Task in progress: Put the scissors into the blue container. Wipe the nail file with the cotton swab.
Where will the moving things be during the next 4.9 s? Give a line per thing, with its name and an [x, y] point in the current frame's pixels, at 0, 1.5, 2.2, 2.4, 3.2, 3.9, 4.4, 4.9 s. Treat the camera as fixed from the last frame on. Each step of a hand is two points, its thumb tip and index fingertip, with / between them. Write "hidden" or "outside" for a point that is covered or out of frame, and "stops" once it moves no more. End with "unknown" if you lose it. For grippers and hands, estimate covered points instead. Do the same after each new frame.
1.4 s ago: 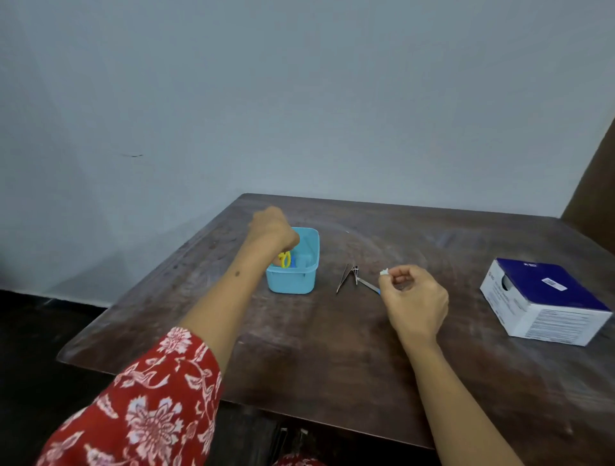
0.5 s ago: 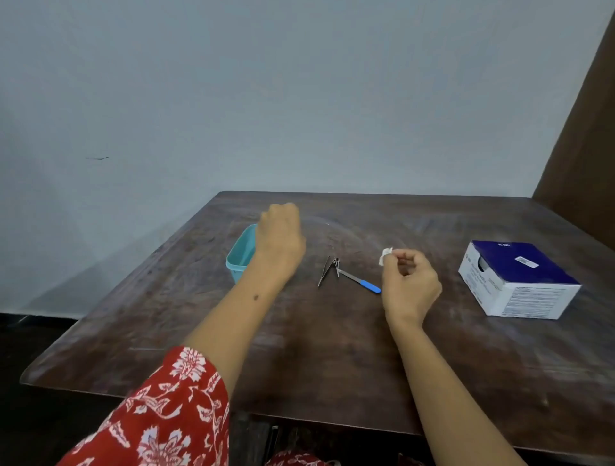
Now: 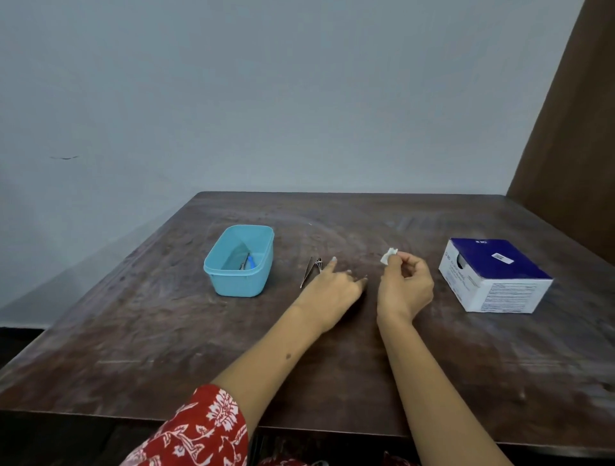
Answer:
blue-handled nail file: hidden [339, 265] [330, 262] [330, 263] [339, 271] [336, 260] [338, 268] [343, 278]
small white cotton swab pad: [388, 256] [350, 255] [336, 259] [333, 262] [340, 257] [337, 267] [340, 261] [348, 252]
left hand: [343, 285]/[365, 267] [336, 281]/[330, 258] [330, 281]/[333, 269] [328, 287]/[335, 270] [334, 292]/[343, 279] [327, 293]/[340, 276] [334, 290]/[343, 279] [344, 291]/[348, 283]
right hand: [391, 252]/[393, 253] [355, 260]/[352, 248] [339, 264]/[336, 252] [337, 266]/[333, 256] [345, 266]/[339, 258] [338, 271]/[337, 264] [344, 265]/[340, 261] [353, 257]/[350, 249]

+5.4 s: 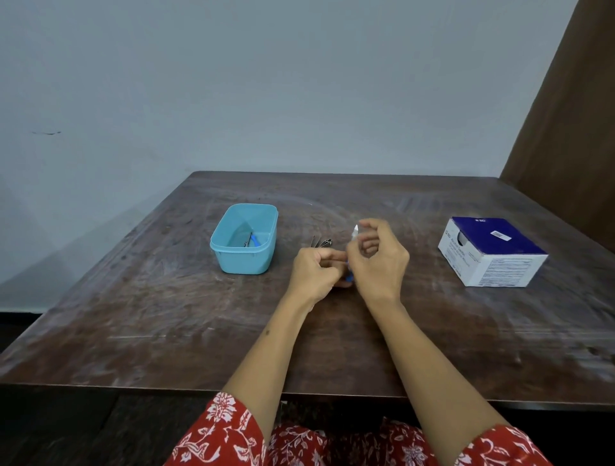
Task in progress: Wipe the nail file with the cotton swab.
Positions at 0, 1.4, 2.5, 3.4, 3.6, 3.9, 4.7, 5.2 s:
blue-handled nail file: [353, 250] [351, 252] [334, 239] [334, 236] [335, 234] [335, 236] [337, 241] [349, 252]
small white cotton swab pad: [356, 233] [352, 233] [337, 248] [335, 253] [337, 245] [333, 256] [346, 238] [349, 238]
left hand: [342, 272]/[355, 261] [346, 268]/[353, 256] [335, 255]/[340, 244] [336, 253]/[338, 243] [335, 254]/[339, 243] [329, 254]/[336, 242] [341, 257]/[338, 248] [348, 271]/[353, 261]
right hand: [355, 240]/[357, 223] [356, 240]/[352, 235] [340, 250]/[336, 241] [339, 255]/[338, 239] [337, 250]/[339, 233] [336, 262]/[338, 240] [347, 244]/[359, 219] [351, 242]/[352, 226]

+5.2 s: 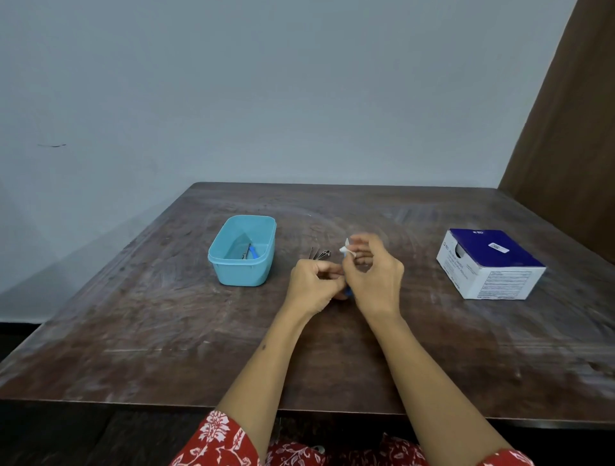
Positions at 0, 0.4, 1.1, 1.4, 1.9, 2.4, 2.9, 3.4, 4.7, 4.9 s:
blue-handled nail file: [346, 264] [349, 268] [341, 253] [348, 266] [343, 252] [344, 253] [346, 268] [351, 274] [350, 270] [341, 251]
left hand: [346, 283]/[351, 273] [345, 281]/[350, 270] [335, 275]/[343, 263] [342, 280]/[347, 268] [340, 278]/[345, 266] [340, 281]/[346, 269] [340, 284]/[348, 274] [343, 287]/[349, 277] [344, 283]/[350, 272] [335, 275]/[345, 263]
right hand: [349, 254]/[349, 238] [359, 250]/[350, 240] [345, 257]/[341, 249] [355, 254]/[351, 244] [347, 259]/[342, 252] [347, 261]/[342, 254] [350, 256]/[347, 251] [357, 252]/[355, 244] [360, 251]/[355, 241] [344, 261]/[340, 254]

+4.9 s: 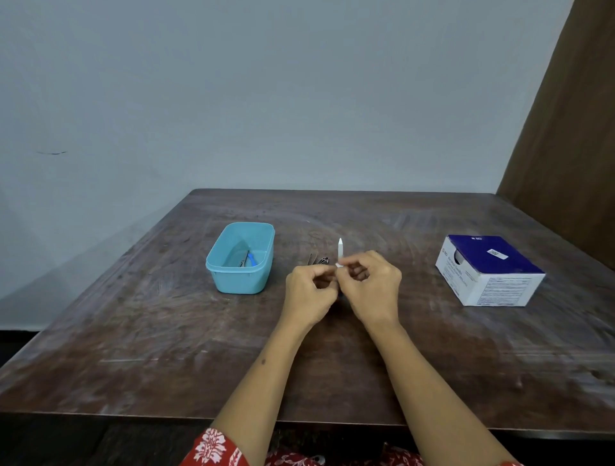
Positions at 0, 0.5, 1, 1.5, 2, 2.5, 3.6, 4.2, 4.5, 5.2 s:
blue-handled nail file: [340, 258] [338, 255] [338, 262] [344, 267] [348, 271] [352, 273] [326, 254] [325, 254] [327, 255] [351, 270]
small white cotton swab pad: [338, 265] [337, 262] [337, 256] [345, 251] [350, 248] [355, 246] [343, 261] [329, 267] [331, 271] [356, 244]
left hand: [334, 282]/[344, 270] [333, 279]/[341, 264] [335, 278]/[343, 266] [338, 283]/[347, 271] [341, 286]/[347, 273] [344, 288]/[351, 278] [328, 265]/[327, 256] [327, 266]/[329, 258] [330, 275]/[331, 256] [343, 294]/[351, 274]
right hand: [343, 269]/[339, 261] [342, 266]/[337, 258] [344, 264]/[340, 254] [350, 259]/[347, 251] [357, 255]/[353, 245] [363, 253]/[358, 244] [343, 263]/[343, 262] [332, 271]/[330, 265] [333, 273]/[332, 268] [366, 252]/[360, 241]

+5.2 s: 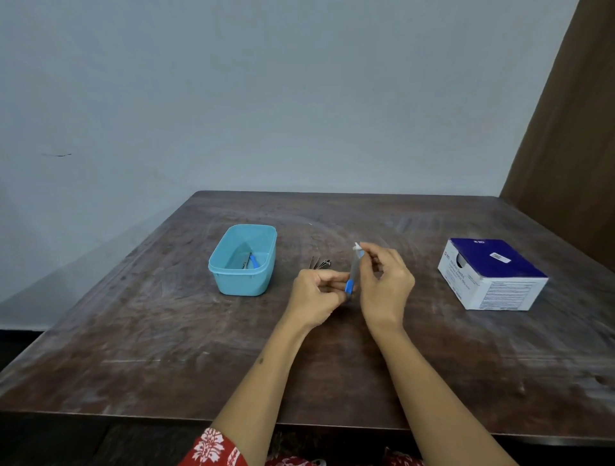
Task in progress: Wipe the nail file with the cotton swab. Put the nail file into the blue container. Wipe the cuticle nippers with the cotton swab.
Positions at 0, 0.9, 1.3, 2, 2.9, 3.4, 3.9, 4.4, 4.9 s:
blue-handled nail file: [353, 273] [252, 262] stops
small white cotton swab pad: [357, 247] [359, 254] [358, 255] [363, 253] [341, 259] [340, 258] [339, 263] [340, 261] [352, 259]
silver metal cuticle nippers (clipper): [321, 264] [321, 264] [321, 264] hidden [330, 253] [332, 252] [329, 250] [327, 252] [333, 255]
left hand: [345, 297]/[352, 277] [237, 255]/[240, 247] [245, 249]/[247, 240] [323, 270]/[324, 261] [335, 263]/[338, 259] [332, 261]/[339, 258] [333, 261]/[337, 255] [331, 260]/[334, 257] [335, 272]/[337, 261]
right hand: [368, 255]/[361, 244] [364, 254]/[362, 250] [361, 254]/[360, 251] [371, 258]/[370, 249] [345, 263]/[342, 255] [346, 261]/[341, 253] [344, 262]/[337, 257] [345, 261]/[340, 257] [354, 256]/[355, 256]

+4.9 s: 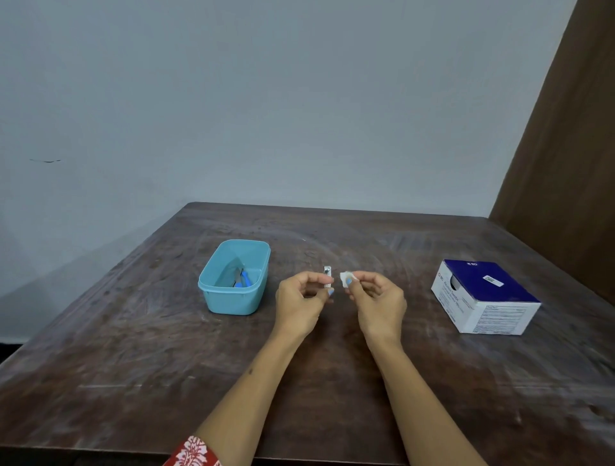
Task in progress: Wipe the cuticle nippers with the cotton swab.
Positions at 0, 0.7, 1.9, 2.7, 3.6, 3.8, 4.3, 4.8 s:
small white cotton swab pad: [346, 279] [332, 281] [339, 276] [343, 272] [341, 271] [337, 277] stops
silver metal cuticle nippers (clipper): [328, 276] [333, 273] [338, 273] [340, 273] [338, 274] [338, 273] [336, 278] [342, 278]
right hand: [348, 276]/[349, 276] [332, 283]/[337, 275] [336, 281]/[336, 277] [337, 279]/[339, 276] [334, 278]/[339, 274] [332, 280]/[334, 278] [339, 275]/[340, 263] [340, 279]/[344, 269]

